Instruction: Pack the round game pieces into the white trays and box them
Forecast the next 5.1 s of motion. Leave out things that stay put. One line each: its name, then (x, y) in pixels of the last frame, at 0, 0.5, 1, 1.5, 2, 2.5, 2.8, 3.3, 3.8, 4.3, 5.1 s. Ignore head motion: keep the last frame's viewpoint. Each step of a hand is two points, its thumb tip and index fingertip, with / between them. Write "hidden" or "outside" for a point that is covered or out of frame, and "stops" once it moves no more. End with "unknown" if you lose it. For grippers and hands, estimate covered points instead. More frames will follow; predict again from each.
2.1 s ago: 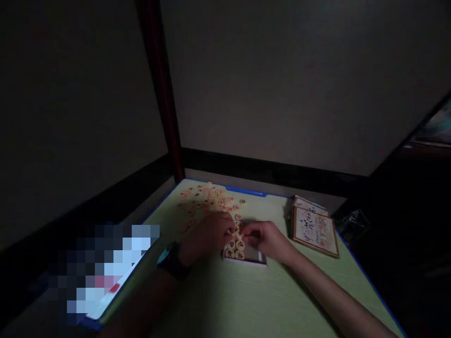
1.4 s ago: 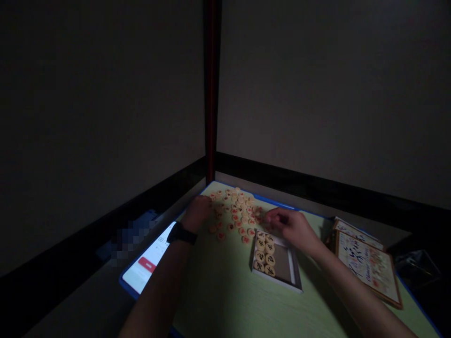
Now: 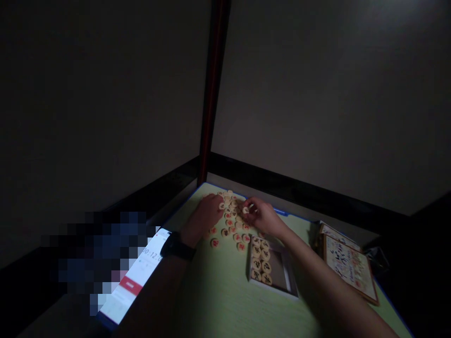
round wooden piece with black character: (246, 210) (267, 229) (276, 249) (266, 264) stops
round wooden piece with black character: (221, 207) (245, 221) (248, 226) (244, 228) (255, 235) (251, 230) (267, 248) (257, 254) stops
left hand: (219, 209)/(224, 206) (243, 226)/(247, 220) (248, 233)/(246, 228) (244, 234)/(243, 226) (257, 242)/(256, 235) (251, 237)/(252, 230) (267, 255)/(268, 249) (251, 265)/(245, 260) (242, 230)/(236, 237) (207, 203)/(206, 202) (206, 208)/(207, 209)
right hand: (248, 216)/(245, 209) (268, 234)/(268, 227) (275, 256)/(278, 251) (270, 272)/(274, 273) (278, 267)/(274, 266) (266, 267)/(262, 264) (269, 250)/(272, 245) (267, 266)/(273, 269) (271, 248)/(274, 257) (279, 229)/(277, 232) (266, 219)/(265, 218)

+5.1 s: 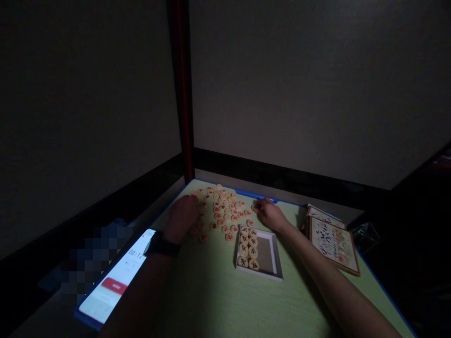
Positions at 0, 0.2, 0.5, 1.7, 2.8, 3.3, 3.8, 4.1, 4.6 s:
round wooden piece with black character: (255, 207) (259, 207) (256, 230) (261, 255) stops
round wooden piece with black character: hidden hidden hidden hidden (263, 243) (252, 263) (254, 263) (263, 266) (257, 273)
round wooden piece with black character: hidden hidden hidden hidden hidden (246, 239) (250, 250) (255, 261) (255, 264)
left hand: (194, 204)/(196, 205) (202, 204)/(205, 206) (210, 213)/(220, 204) (211, 212)/(220, 208) (247, 244)/(247, 234) (233, 241)/(231, 232) (235, 250)/(234, 242) (239, 266)/(244, 257) (237, 264)/(241, 256)
right hand: (255, 209)/(255, 208) (259, 209)/(257, 209) (259, 234)/(255, 232) (264, 242)/(261, 247) (258, 242)/(260, 241) (250, 264)/(237, 262) (249, 261)/(241, 257) (262, 263)/(257, 262) (267, 269)/(250, 262)

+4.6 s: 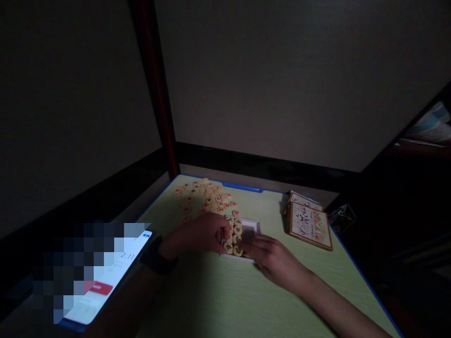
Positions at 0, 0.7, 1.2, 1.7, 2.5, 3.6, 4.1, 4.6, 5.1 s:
white tray: (240, 240) (240, 240) (239, 242) (237, 251) stops
round wooden piece with black character: (228, 248) (220, 259) stops
left hand: (221, 252)/(225, 244) (213, 252)/(216, 251) (196, 202)/(194, 210) (214, 222)/(218, 217) (211, 217)/(219, 209) (205, 211)/(205, 210) (215, 212)/(217, 213) (208, 209)/(211, 211) (208, 207)/(209, 209)
right hand: (251, 254)/(235, 249) (249, 239)/(245, 244) (249, 224)/(242, 225) (239, 218)/(237, 218) (231, 209)/(225, 202) (228, 205)/(218, 207) (226, 205)/(217, 205) (235, 201)/(225, 200) (237, 200)/(228, 199)

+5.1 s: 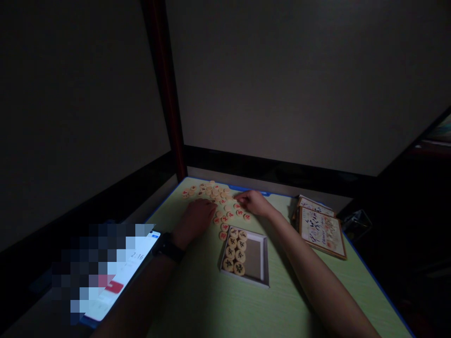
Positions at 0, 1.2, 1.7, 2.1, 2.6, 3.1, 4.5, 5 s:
round wooden piece with red character: hidden (240, 208) (239, 206) (244, 205) (251, 240) (250, 238) hidden (251, 237)
round wooden piece with red character: hidden hidden hidden (225, 225) (225, 225) (224, 226) (246, 228) (260, 234)
left hand: (215, 209)/(216, 211) (212, 214)/(218, 212) (219, 227)/(227, 226) (220, 228)/(227, 226) (219, 227)/(228, 226) (222, 227)/(223, 229) (248, 232)/(250, 228) (234, 220)/(233, 227)
right hand: (243, 204)/(234, 202) (242, 209)/(235, 210) (242, 208)/(238, 210) (245, 209)/(244, 209) (255, 242)/(251, 239) (252, 240)/(253, 239) (252, 237)/(243, 224) (262, 236)/(255, 237)

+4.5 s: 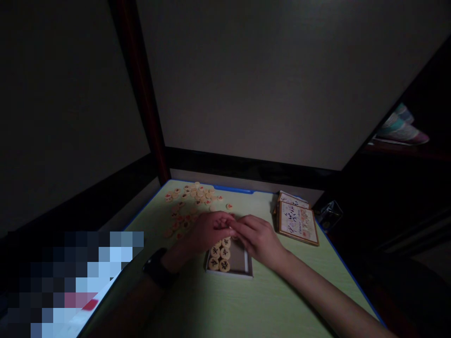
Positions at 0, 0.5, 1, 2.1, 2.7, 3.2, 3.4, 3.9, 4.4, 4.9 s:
round wooden piece with red character: (230, 226) (243, 230) (243, 233) (236, 234) stops
left hand: (231, 230)/(233, 226) (219, 219)/(218, 226) (213, 214)/(208, 224) (214, 215)/(209, 225) (213, 216)/(208, 225) (213, 216)/(209, 224) (213, 216)/(209, 224) (206, 210)/(204, 219) (196, 215)/(198, 218) (207, 223)/(207, 216)
right hand: (235, 234)/(227, 223) (245, 233)/(239, 233) (245, 235)/(238, 235) (236, 239)/(236, 233) (243, 232)/(242, 232) (240, 238)/(235, 235) (237, 239)/(235, 234) (239, 237)/(231, 228) (246, 237)/(243, 225) (247, 235)/(243, 231)

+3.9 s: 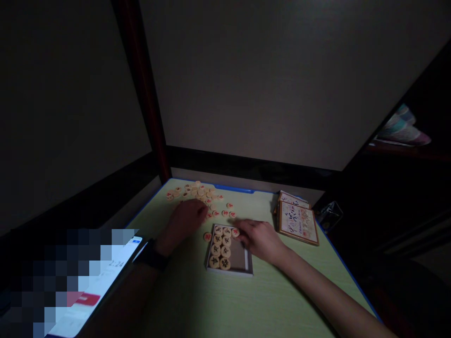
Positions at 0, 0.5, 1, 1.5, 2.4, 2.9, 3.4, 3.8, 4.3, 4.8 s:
white tray: (230, 250) (230, 250) (229, 250) (238, 252) stops
round wooden piece with red character: hidden hidden hidden (206, 218) (210, 219) (212, 216) (209, 220) (205, 219) (199, 217) (194, 216)
left hand: (207, 209)/(204, 218) (196, 214)/(198, 217) (208, 222)/(207, 214) (206, 222)/(207, 220) (210, 222)/(209, 222) (209, 219)/(209, 220) (207, 223)/(210, 222) (189, 203)/(196, 202) (184, 205)/(188, 207) (194, 219)/(196, 216)
right hand: (239, 236)/(231, 227) (246, 236)/(243, 224) (247, 234)/(243, 231) (250, 232)/(244, 234) (242, 240)/(235, 235) (238, 240)/(234, 232) (241, 239)/(234, 233) (241, 226)/(235, 225) (203, 221)/(199, 220) (210, 215)/(207, 211)

